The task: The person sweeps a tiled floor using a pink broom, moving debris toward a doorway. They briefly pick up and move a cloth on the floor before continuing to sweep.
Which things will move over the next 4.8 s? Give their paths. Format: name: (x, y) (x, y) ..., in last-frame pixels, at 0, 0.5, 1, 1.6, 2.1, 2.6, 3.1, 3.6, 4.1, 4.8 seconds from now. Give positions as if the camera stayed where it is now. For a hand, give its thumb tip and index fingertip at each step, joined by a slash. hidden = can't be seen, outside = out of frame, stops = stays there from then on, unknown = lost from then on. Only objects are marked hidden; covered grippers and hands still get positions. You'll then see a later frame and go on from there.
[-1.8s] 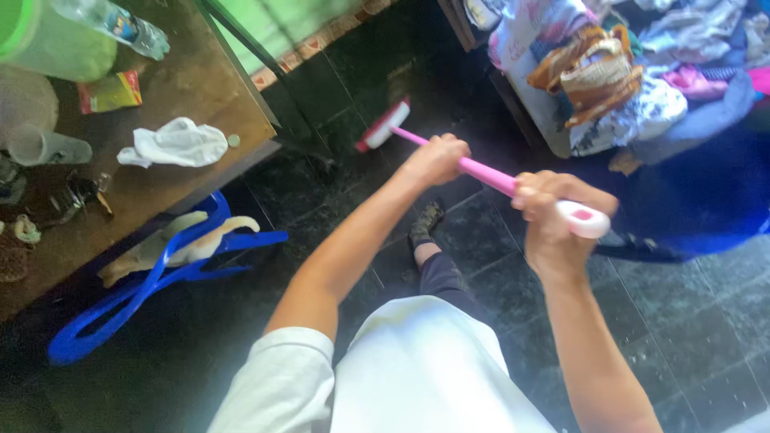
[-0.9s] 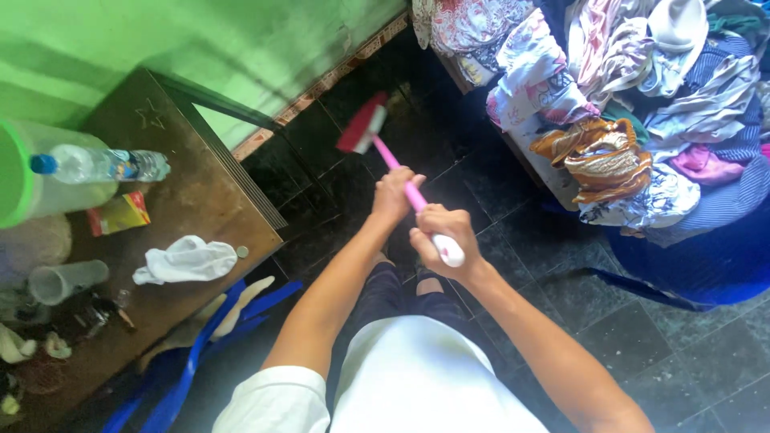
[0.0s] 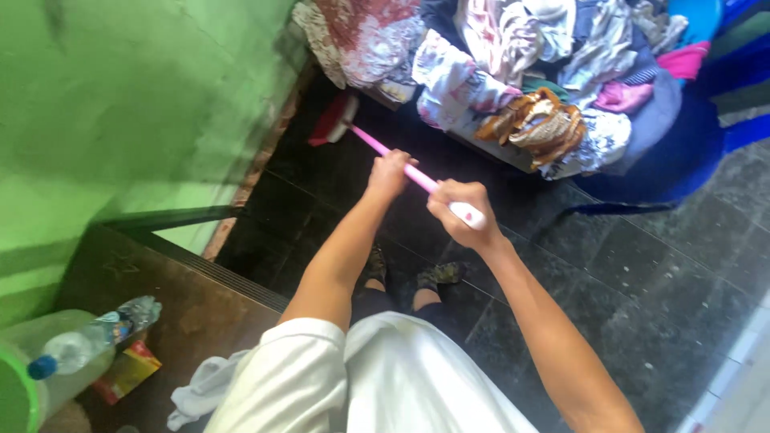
pink broom: (411, 172) (429, 197) (359, 218) (557, 257) (549, 262) (637, 320) (477, 308) (669, 352) (614, 321) outside
left hand: (408, 166)/(411, 165) (424, 188)/(424, 185) (361, 202)/(359, 209) (550, 232)/(532, 236) (523, 246)/(529, 243) (619, 295)/(600, 293) (464, 275)/(454, 278) (640, 328)/(628, 321) (571, 299)/(557, 295) outside/(759, 340)
right hand: (428, 201)/(440, 216) (473, 246)/(499, 253) (391, 246)/(401, 247) (631, 330)/(660, 332) (623, 316)/(624, 316) outside (549, 371)/(556, 373) outside (732, 336)/(739, 348) outside

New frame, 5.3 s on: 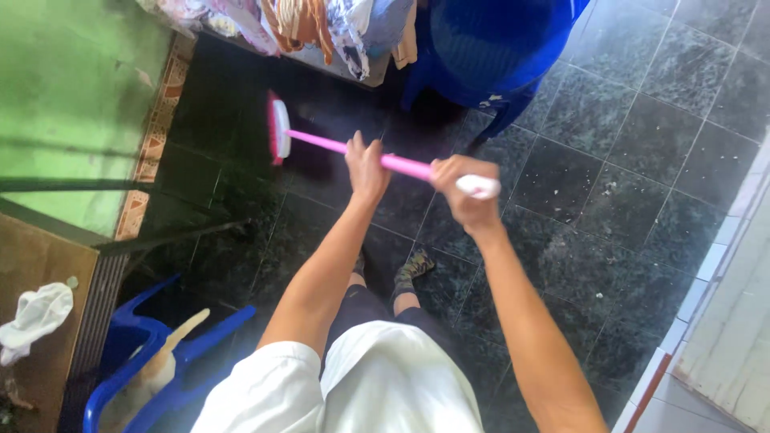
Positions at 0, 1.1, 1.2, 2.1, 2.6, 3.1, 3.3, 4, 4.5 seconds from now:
pink broom: (391, 162) (407, 190) (391, 191) (252, 176) (235, 143) (263, 122) (279, 137) (278, 136) (277, 145)
left hand: (389, 158)/(379, 149) (414, 202)/(414, 191) (382, 212)/(385, 198) (211, 212)/(210, 203) (215, 197)/(217, 193) (244, 177)/(250, 175) (247, 171)/(249, 168) (231, 155)/(233, 152) (225, 167)/(225, 163)
right hand: (427, 171)/(434, 194) (428, 169)/(436, 184) (395, 168)/(398, 184) (238, 168)/(237, 173) (230, 151)/(237, 150) (267, 135)/(277, 139) (276, 141)/(285, 144) (261, 84)/(262, 71) (261, 116)/(265, 106)

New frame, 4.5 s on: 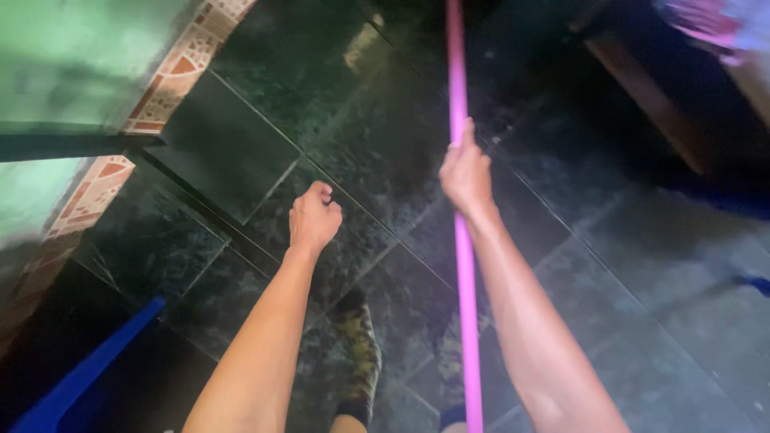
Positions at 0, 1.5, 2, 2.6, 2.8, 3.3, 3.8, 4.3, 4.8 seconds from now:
pink broom: (462, 216) (648, 308) (683, 364) (619, 312) (598, 274) (608, 177) (628, 237) (630, 330) (629, 334)
left hand: (329, 206)/(329, 195) (430, 380)/(420, 359) (501, 415)/(490, 389) (504, 336)/(503, 318) (500, 308)/(503, 292) (472, 237)/(478, 218) (472, 254)/(474, 231) (480, 269)/(484, 247) (479, 281)/(488, 261)
right hand: (457, 147)/(466, 122) (719, 399)/(681, 352) outside/(721, 421) (615, 342)/(617, 315) (597, 292)/(604, 270) (609, 189)/(612, 168) (626, 258)/(624, 237) (635, 352)/(629, 327) (631, 357)/(624, 331)

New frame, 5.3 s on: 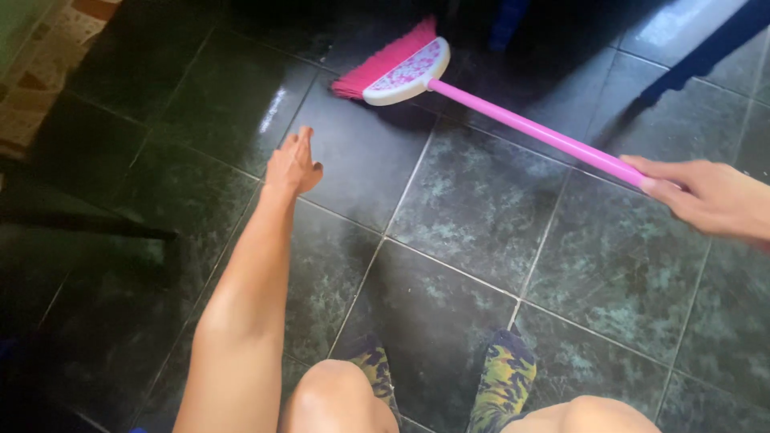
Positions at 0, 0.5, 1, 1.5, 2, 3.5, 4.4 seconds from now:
pink broom: (529, 129) (423, 100) (604, 128) outside outside outside outside
left hand: (318, 165)/(310, 135) (295, 179)/(293, 160) (371, 161)/(374, 144) (375, 114)/(372, 99) (514, 88)/(500, 78) outside outside
right hand: (648, 183)/(622, 160) (433, 106)/(415, 96) (642, 142)/(611, 129) outside outside outside outside

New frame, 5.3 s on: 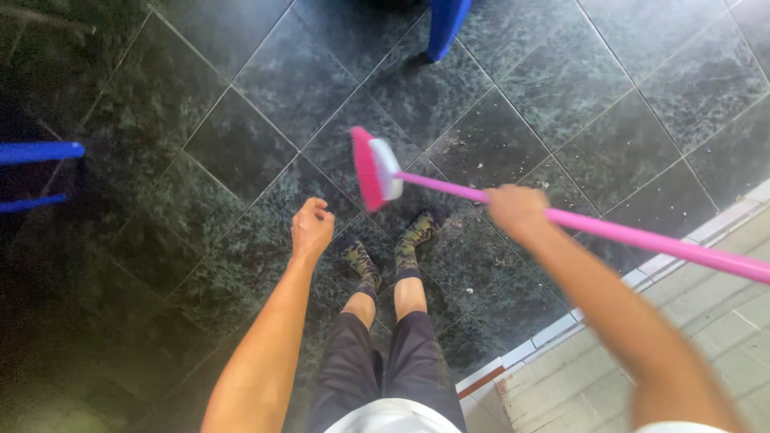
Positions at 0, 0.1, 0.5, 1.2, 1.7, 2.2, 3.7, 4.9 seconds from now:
pink broom: (529, 209) (580, 191) (637, 186) (664, 196) (620, 344) outside outside outside
left hand: (326, 216)/(325, 208) (344, 204)/(343, 196) (376, 185)/(375, 177) (358, 185)/(360, 177) (350, 164)/(356, 159) (420, 173)/(426, 166) (475, 357)/(481, 344) outside
right hand: (498, 202)/(494, 211) (584, 195)/(579, 204) (665, 195)/(655, 207) (691, 211)/(676, 216) (622, 361)/(619, 358) outside outside outside

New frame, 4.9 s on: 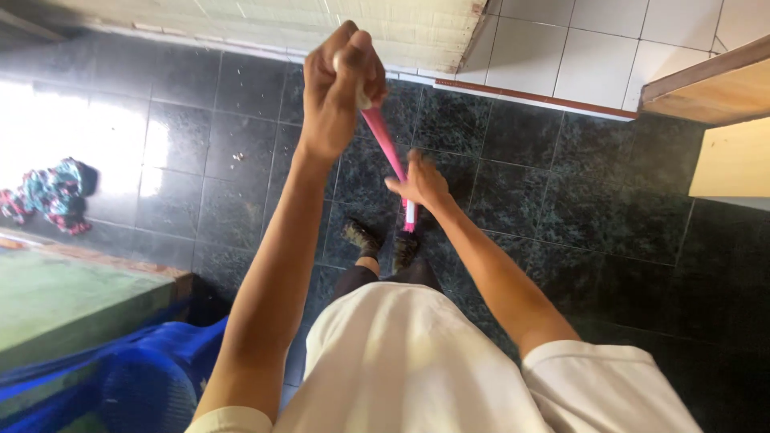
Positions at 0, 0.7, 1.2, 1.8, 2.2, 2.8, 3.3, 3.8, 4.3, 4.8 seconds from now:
pink broom: (391, 156) (413, 198) (321, 202) (251, 193) (436, 208) (324, 146) (411, 103) (399, 40) (278, 6) (375, 47)
left hand: (366, 50)/(376, 81) (325, 145)/(343, 179) (274, 200)/(265, 228) (154, 176)/(141, 242) (371, 187)/(366, 205) (301, 163)/(297, 188) (317, 35)/(322, 50) outside/(339, 4) outside outside
right hand: (387, 183)/(409, 166) (415, 204)/(424, 211) (328, 205)/(336, 206) (273, 192)/(286, 198) (437, 212)/(442, 219) (319, 154)/(330, 157) (417, 121)/(425, 126) (379, 82)/(381, 88) (305, 73)/(313, 65) (391, 86)/(396, 90)

